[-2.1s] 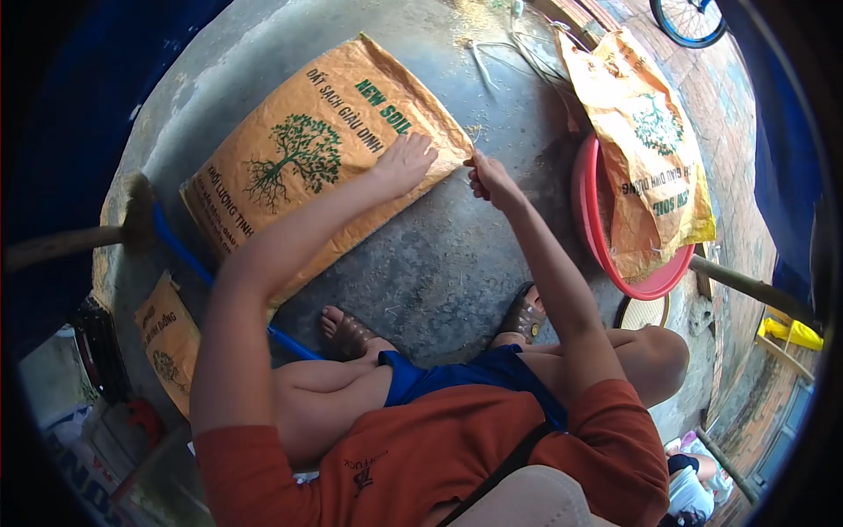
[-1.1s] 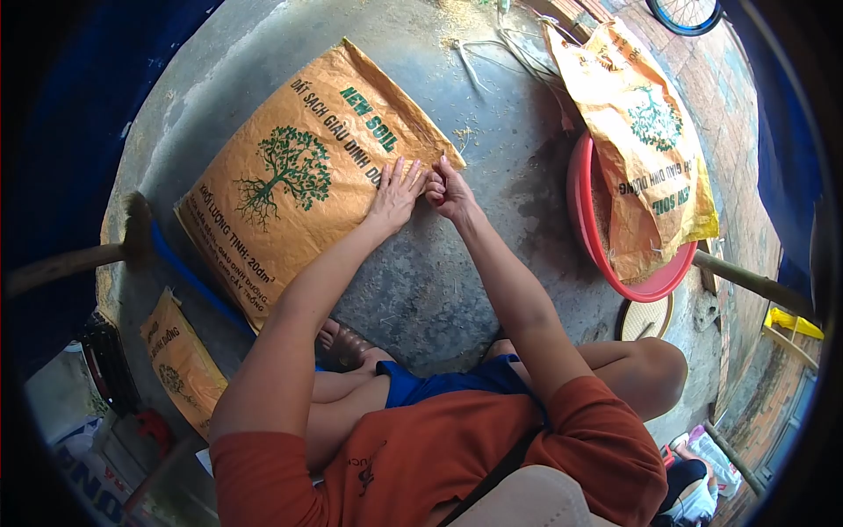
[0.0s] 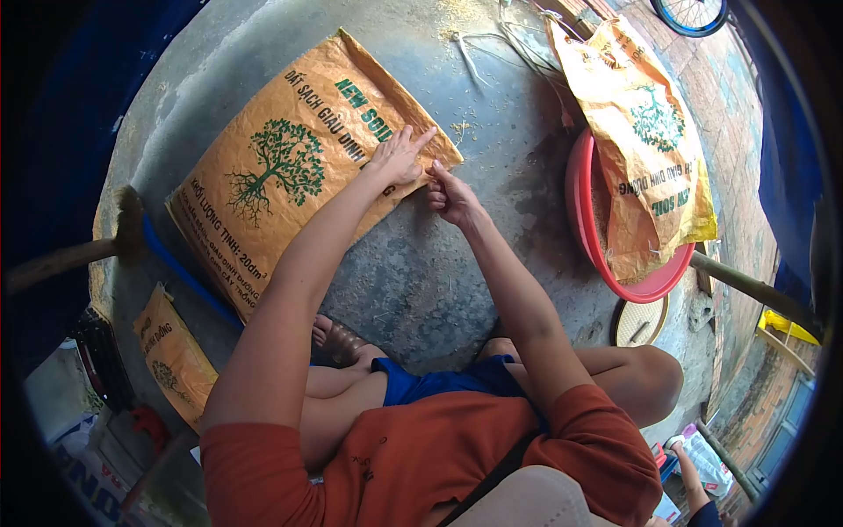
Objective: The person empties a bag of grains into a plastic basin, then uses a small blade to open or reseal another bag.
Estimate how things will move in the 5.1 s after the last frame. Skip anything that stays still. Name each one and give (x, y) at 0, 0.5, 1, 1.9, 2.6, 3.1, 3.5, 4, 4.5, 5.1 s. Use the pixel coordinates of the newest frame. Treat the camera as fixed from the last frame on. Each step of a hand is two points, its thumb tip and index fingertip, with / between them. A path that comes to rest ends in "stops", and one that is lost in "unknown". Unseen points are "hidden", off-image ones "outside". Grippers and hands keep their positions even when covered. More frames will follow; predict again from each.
small red-handled blade: (435, 179) (439, 166) (443, 155) (440, 156) (436, 157) (438, 152) (459, 139) (451, 170) (451, 162) (425, 150)
left hand: (418, 165)/(433, 126) (419, 167)/(438, 128) (418, 167)/(437, 127) (417, 167)/(437, 128) (417, 166)/(437, 129) (416, 166)/(434, 130) (421, 169)/(438, 127) (419, 168)/(438, 128) (420, 168)/(438, 128) (406, 166)/(401, 118)
right hand: (436, 160)/(431, 172) (444, 149)/(435, 160) (447, 143)/(438, 152) (445, 143)/(438, 153) (435, 146)/(440, 159) (445, 134)/(436, 150) (470, 126)/(456, 142) (459, 161)/(446, 172) (461, 149)/(448, 163) (430, 137)/(418, 150)

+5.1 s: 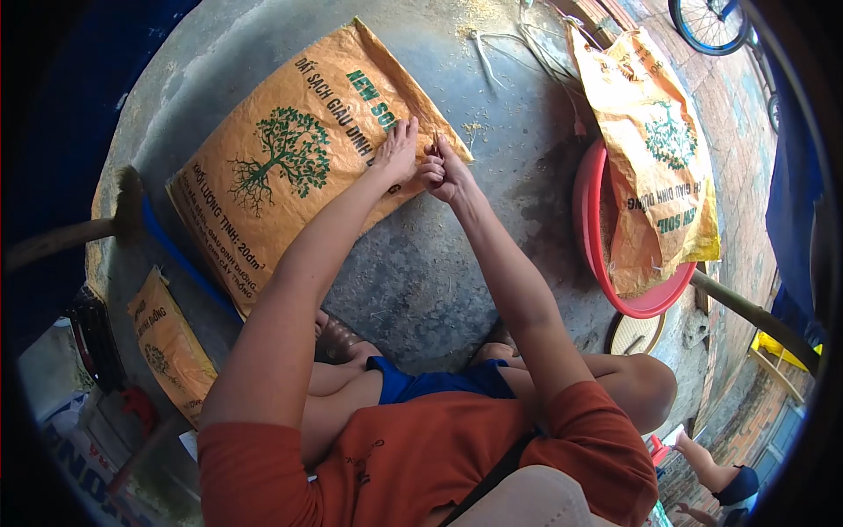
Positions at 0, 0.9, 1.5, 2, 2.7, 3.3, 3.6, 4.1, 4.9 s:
small red-handled blade: (435, 149) (436, 141) (436, 134) (429, 136) (428, 124) (451, 82) (426, 112) (418, 116) (427, 106)
left hand: (413, 163)/(412, 114) (409, 155)/(427, 115) (413, 160)/(427, 114) (414, 157)/(406, 103) (410, 154)/(419, 104) (423, 166)/(418, 105) (421, 165)/(397, 103) stops
right hand: (441, 135)/(428, 149) (444, 125)/(431, 138) (445, 118)/(434, 131) (436, 119)/(427, 135) (435, 109)/(428, 123) (459, 80)/(444, 94) (433, 97)/(424, 114) (423, 101)/(413, 116) (437, 91)/(425, 105)

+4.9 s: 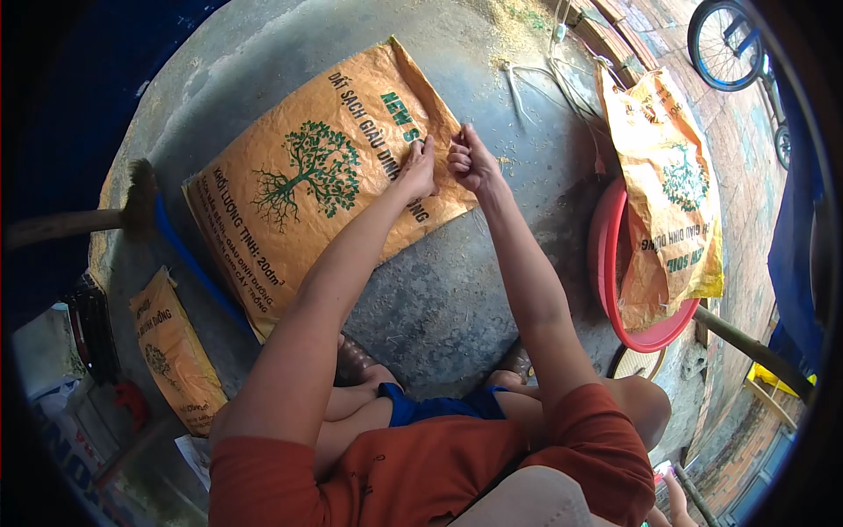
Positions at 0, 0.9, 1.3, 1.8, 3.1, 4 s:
orange soil sack with tree print: (339, 175) (338, 174) (337, 174) (337, 173) (344, 187) (345, 196)
small red-handled blade: (461, 137) (453, 129) (447, 124) (444, 119) (507, 179) (473, 246)
left hand: (438, 193)/(428, 134) (437, 192)/(446, 137) (437, 193)/(445, 138) (437, 193)/(446, 136) (402, 186)/(410, 152) (379, 152)/(363, 107)
right hand: (472, 123)/(459, 136) (443, 119)/(450, 139) (437, 123)/(453, 136) (433, 109)/(439, 126) (492, 181)/(502, 187) (454, 239)/(449, 247)

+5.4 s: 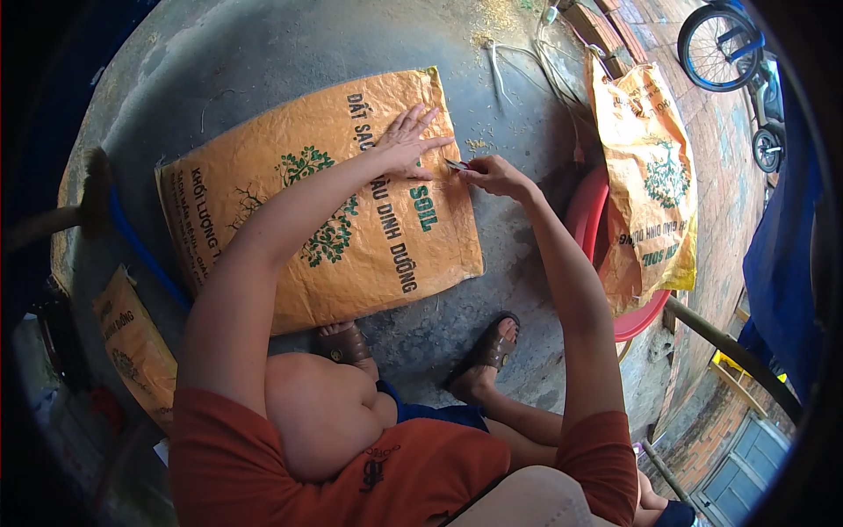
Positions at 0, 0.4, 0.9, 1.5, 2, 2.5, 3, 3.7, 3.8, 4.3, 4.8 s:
small red-handled blade: (462, 166) (446, 158) (456, 161) (459, 177) (460, 148) (458, 142) (459, 137) (455, 123) (454, 123) (454, 120) (456, 129)
left hand: (428, 175)/(450, 138) (428, 176)/(448, 132) (429, 176)/(449, 128) (430, 177)/(447, 126) (433, 178)/(437, 107) stops
right hand: (461, 172)/(470, 176) (446, 165)/(454, 174) (455, 168)/(468, 176) (461, 182)/(460, 192) (459, 152)/(469, 162) (454, 147)/(465, 150) (468, 138)/(467, 151) (449, 132)/(460, 134) (449, 131)/(460, 128) (461, 120)/(456, 135) (445, 129)/(457, 140)

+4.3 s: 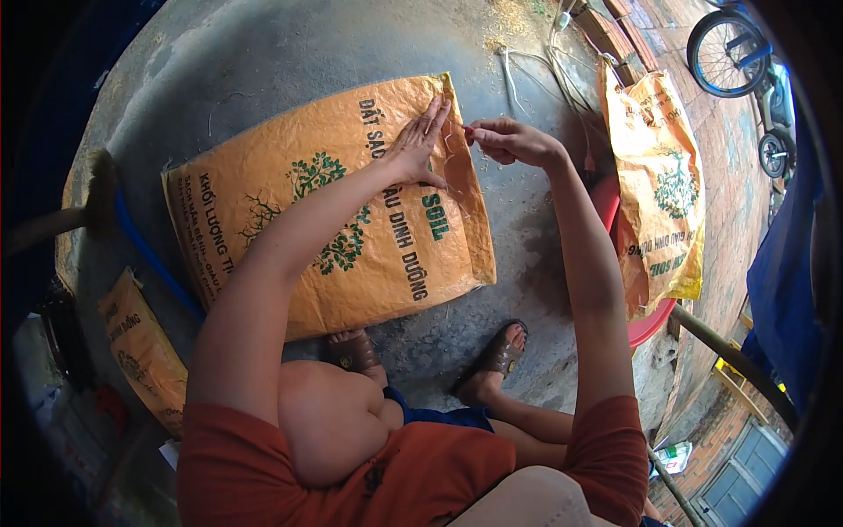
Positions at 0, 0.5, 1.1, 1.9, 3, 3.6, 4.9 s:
small red-handled blade: (469, 130) (469, 138) (469, 121) (464, 111) (453, 104) (461, 112) (454, 106)
left hand: (443, 184)/(447, 102) (444, 174)/(427, 97) (436, 171)/(449, 118) (436, 169)/(445, 129) stops
right hand: (476, 130)/(470, 145) (458, 138)/(470, 148) (467, 125)/(472, 134) (457, 117)/(472, 113) (446, 105)/(462, 119) (469, 107)/(467, 126) (454, 101)/(455, 118)

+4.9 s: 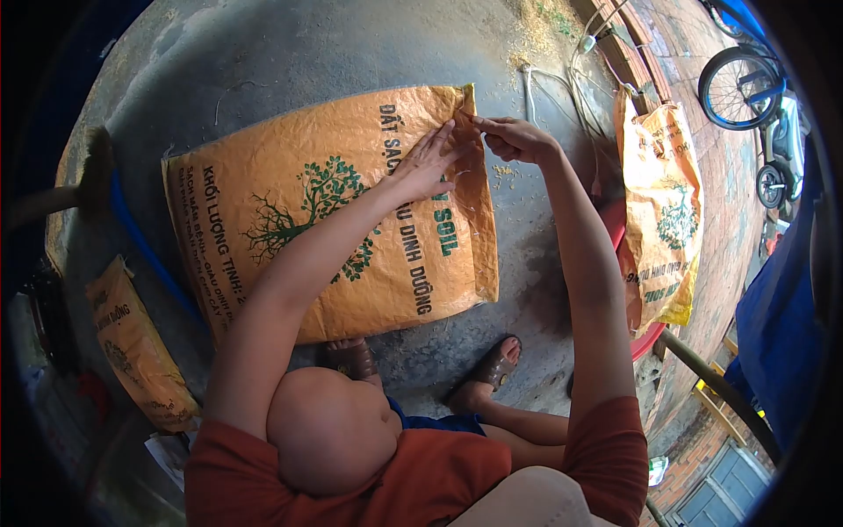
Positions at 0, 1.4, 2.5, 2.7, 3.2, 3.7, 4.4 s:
small red-handled blade: (478, 123) (469, 194) (470, 169) (496, 152) (468, 166) (472, 152) (466, 144)
left hand: (451, 184)/(471, 143) (464, 143)/(466, 141) (463, 152)/(464, 141) (460, 147)/(465, 138) (451, 142)/(464, 120) (454, 143)/(470, 121) (441, 135)/(476, 101)
right hand: (479, 118)/(477, 135) (477, 188)/(457, 193) (481, 162)/(463, 167) (501, 155)/(482, 160) (478, 155)/(462, 162) (482, 142)/(465, 149) (475, 133)/(462, 144)

